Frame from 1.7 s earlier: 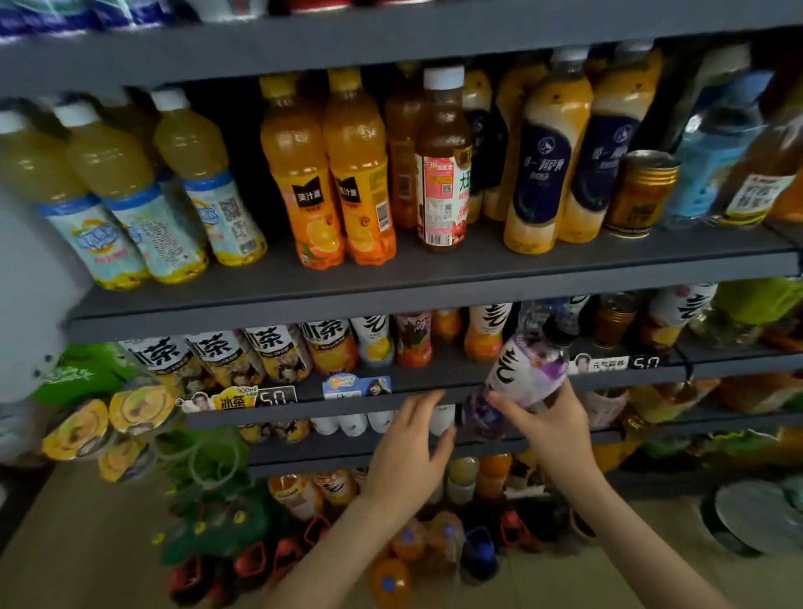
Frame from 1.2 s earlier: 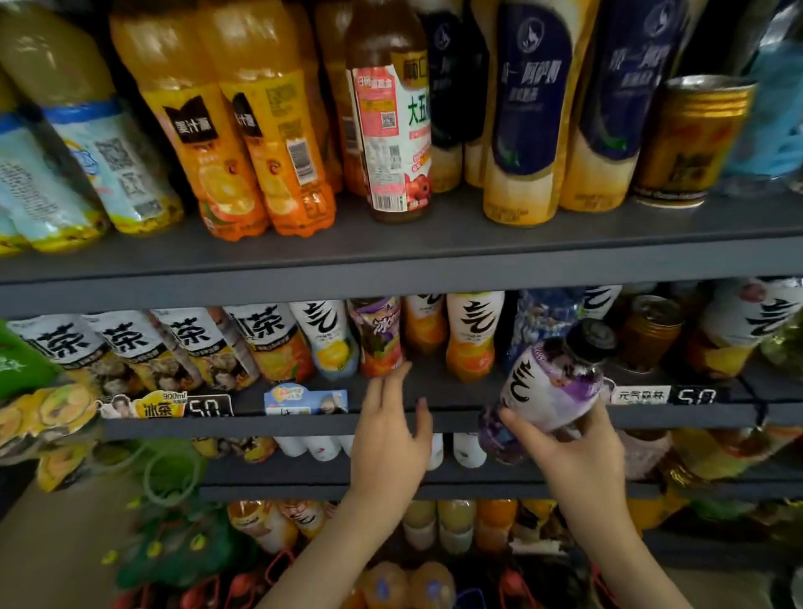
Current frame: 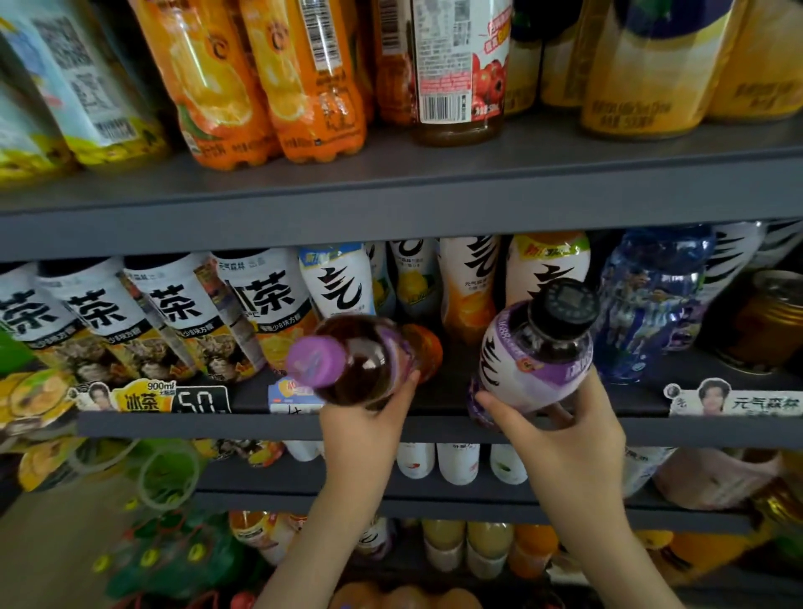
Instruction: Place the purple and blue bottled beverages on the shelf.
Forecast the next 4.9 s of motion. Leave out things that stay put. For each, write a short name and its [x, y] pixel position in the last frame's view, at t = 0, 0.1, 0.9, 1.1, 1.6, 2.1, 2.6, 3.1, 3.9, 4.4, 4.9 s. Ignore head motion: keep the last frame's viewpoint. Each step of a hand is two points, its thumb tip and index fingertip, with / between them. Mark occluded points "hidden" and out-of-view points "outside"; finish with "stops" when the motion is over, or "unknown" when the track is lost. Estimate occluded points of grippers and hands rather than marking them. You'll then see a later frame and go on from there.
purple and white bottle with black cap: [532, 357] [545, 362] outside outside outside [655, 305] [644, 293] [661, 308] [661, 308] hidden hidden
brown iced tea bottle with purple cap: [366, 359] [387, 328] [421, 296] [420, 310] [420, 310] [420, 310] [420, 310] [420, 310] hidden hidden hidden
blue drink bottle with blue cap: [649, 301] [649, 301] [649, 301] [649, 301] [636, 341] [526, 346] [548, 364] outside hidden hidden hidden
left hand: [418, 376]/[400, 352] [428, 361]/[389, 337] [512, 352]/[448, 318] [653, 354]/[583, 308] [696, 388]/[605, 336] [620, 384]/[514, 340] [613, 436]/[534, 359] outside unknown
right hand: [478, 400]/[527, 336] [487, 403]/[540, 343] outside outside outside [616, 324]/[679, 291] [615, 351]/[690, 315] outside unknown

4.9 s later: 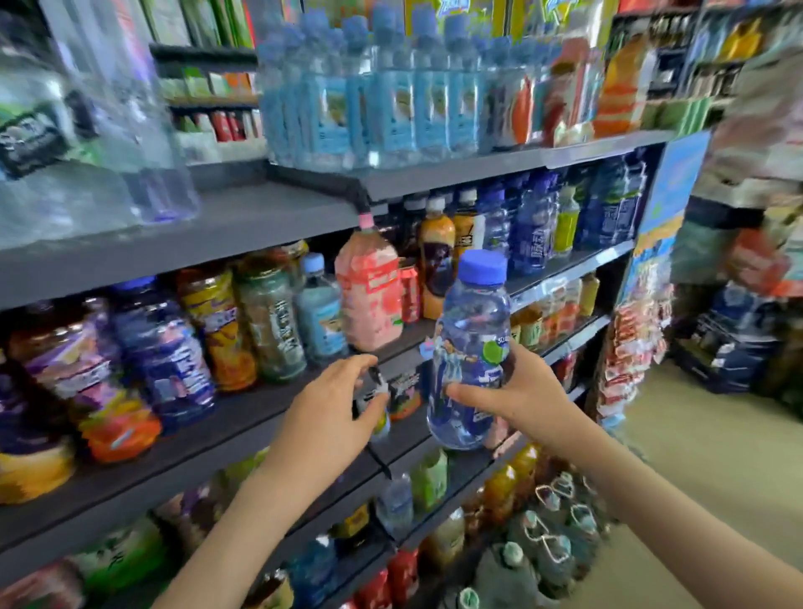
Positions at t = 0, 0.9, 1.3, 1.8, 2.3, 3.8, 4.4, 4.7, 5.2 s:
blue drink bottle with blue cap: [469, 352] [567, 240] [564, 233] [580, 226] [594, 215] [591, 204] stops
small clear bottle with yellow label: [566, 221] [566, 221] [566, 221] [566, 221] [567, 218] [699, 127] [692, 90] [663, 93] [629, 93]
large brown jasmine tea bottle: [625, 83] [625, 83] [625, 83] [625, 83] [625, 83] [625, 83] [624, 84] [626, 81] [639, 70]
left hand: [389, 387]/[379, 344] [517, 270]/[509, 239] [516, 259]/[486, 238] [548, 251]/[533, 223] [582, 227]/[570, 204] [729, 84]/[703, 77] [653, 91]/[630, 52] [658, 81]/[631, 72] [675, 66]/[644, 54]
right hand: [447, 389]/[458, 346] [562, 255]/[564, 238] [563, 247]/[561, 233] [575, 238]/[579, 225] [591, 230]/[597, 215] [688, 137]/[685, 109] [689, 88]/[694, 76] [662, 89]/[654, 78] [618, 105]/[612, 96]

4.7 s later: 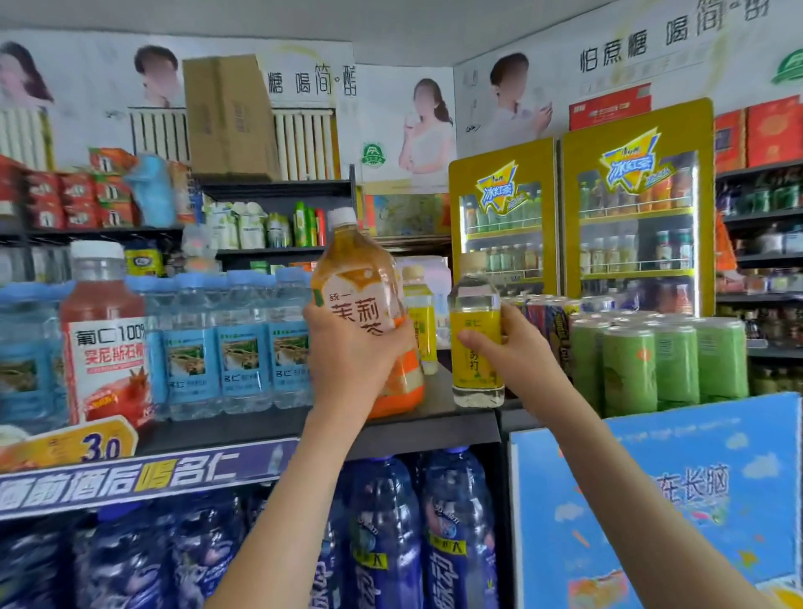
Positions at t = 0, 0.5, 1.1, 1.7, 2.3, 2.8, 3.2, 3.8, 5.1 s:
small clear bottle with yellow label: [476, 334] [414, 328] [374, 327] outside hidden hidden hidden hidden hidden
large brown jasmine tea bottle: [361, 316] [278, 315] [234, 348] outside outside outside outside outside hidden
left hand: [414, 319]/[340, 306] [323, 312]/[242, 294] [276, 349]/[189, 328] outside outside outside outside outside unknown
right hand: [459, 329]/[484, 301] [403, 347]/[420, 325] [374, 340]/[400, 328] outside outside outside outside outside unknown

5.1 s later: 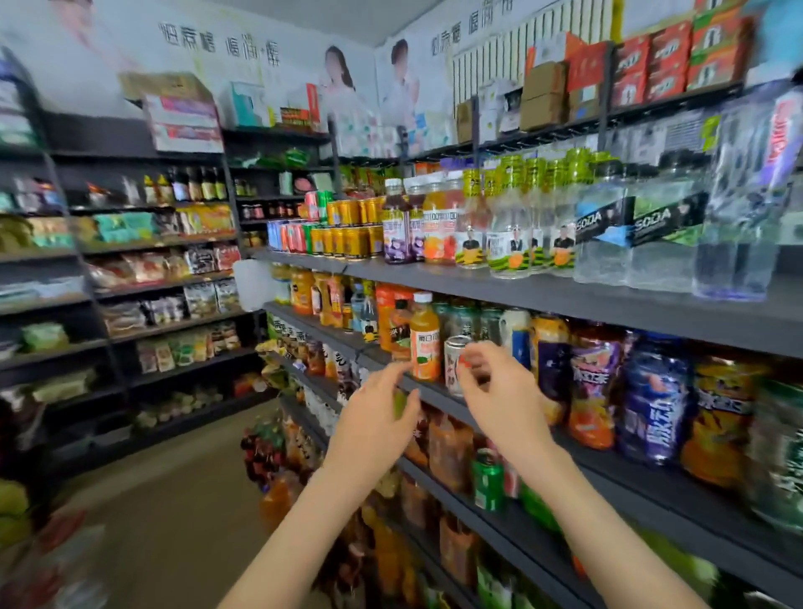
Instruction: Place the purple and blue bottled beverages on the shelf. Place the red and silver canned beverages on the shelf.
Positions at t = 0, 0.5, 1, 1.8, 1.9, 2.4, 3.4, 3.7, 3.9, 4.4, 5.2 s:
gold Red Bull can: hidden [346, 316] [346, 316] [351, 317] [349, 317] [297, 261] [386, 215] [379, 214] stops
silver and red-orange can: [457, 364] [457, 364] [457, 364] [457, 364] [457, 364] [457, 364] [457, 364] [457, 364] [457, 364] [457, 364] [441, 358]
left hand: [419, 384]/[415, 352] [286, 342]/[291, 327] [270, 324]/[273, 313] [319, 312]/[328, 299] [321, 313]/[330, 299] [289, 246]/[295, 242] [335, 215]/[337, 196] [323, 216]/[328, 202] [300, 235]/[308, 223] [319, 345]/[330, 333] [397, 364]/[407, 351]
right hand: [459, 363]/[457, 347] [315, 342]/[319, 334] [285, 327]/[290, 319] [336, 319]/[347, 309] [334, 317]/[345, 306] [275, 257]/[282, 242] [347, 220]/[361, 196] [341, 215]/[346, 193] [303, 235]/[310, 228] [333, 337]/[339, 331] [425, 356]/[454, 351]

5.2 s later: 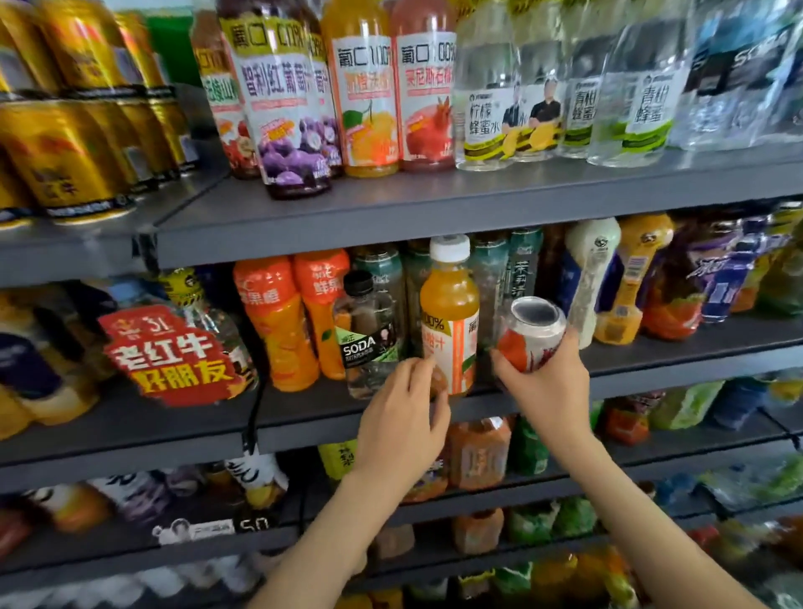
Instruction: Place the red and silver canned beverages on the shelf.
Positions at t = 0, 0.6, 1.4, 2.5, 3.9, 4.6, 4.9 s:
silver and red-orange can: [529, 337] outside outside outside outside outside outside
left hand: [445, 397]/[436, 362] [55, 552]/[82, 522] outside outside outside outside outside
right hand: [493, 351]/[544, 316] outside/[28, 437] outside outside outside outside outside

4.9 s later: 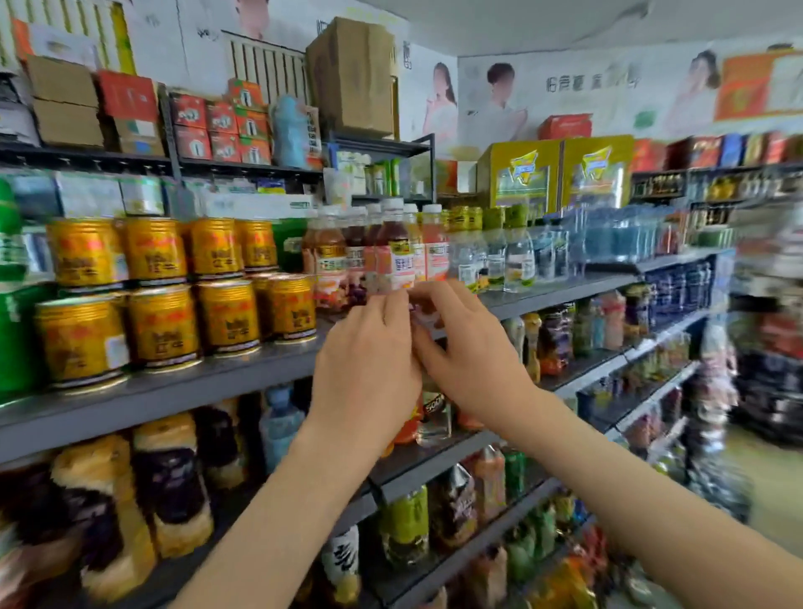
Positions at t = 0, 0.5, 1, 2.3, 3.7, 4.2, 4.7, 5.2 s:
silver and red-orange can: hidden [674, 234] [674, 234] [658, 237] outside [335, 465] outside outside
left hand: [394, 354]/[394, 308] [549, 296]/[551, 273] [628, 269]/[626, 251] [657, 256]/[653, 243] outside outside outside outside
right hand: [407, 319]/[403, 294] [560, 282]/[556, 265] [639, 266]/[637, 254] [655, 244]/[667, 231] outside/[796, 412] [356, 497]/[291, 438] outside outside

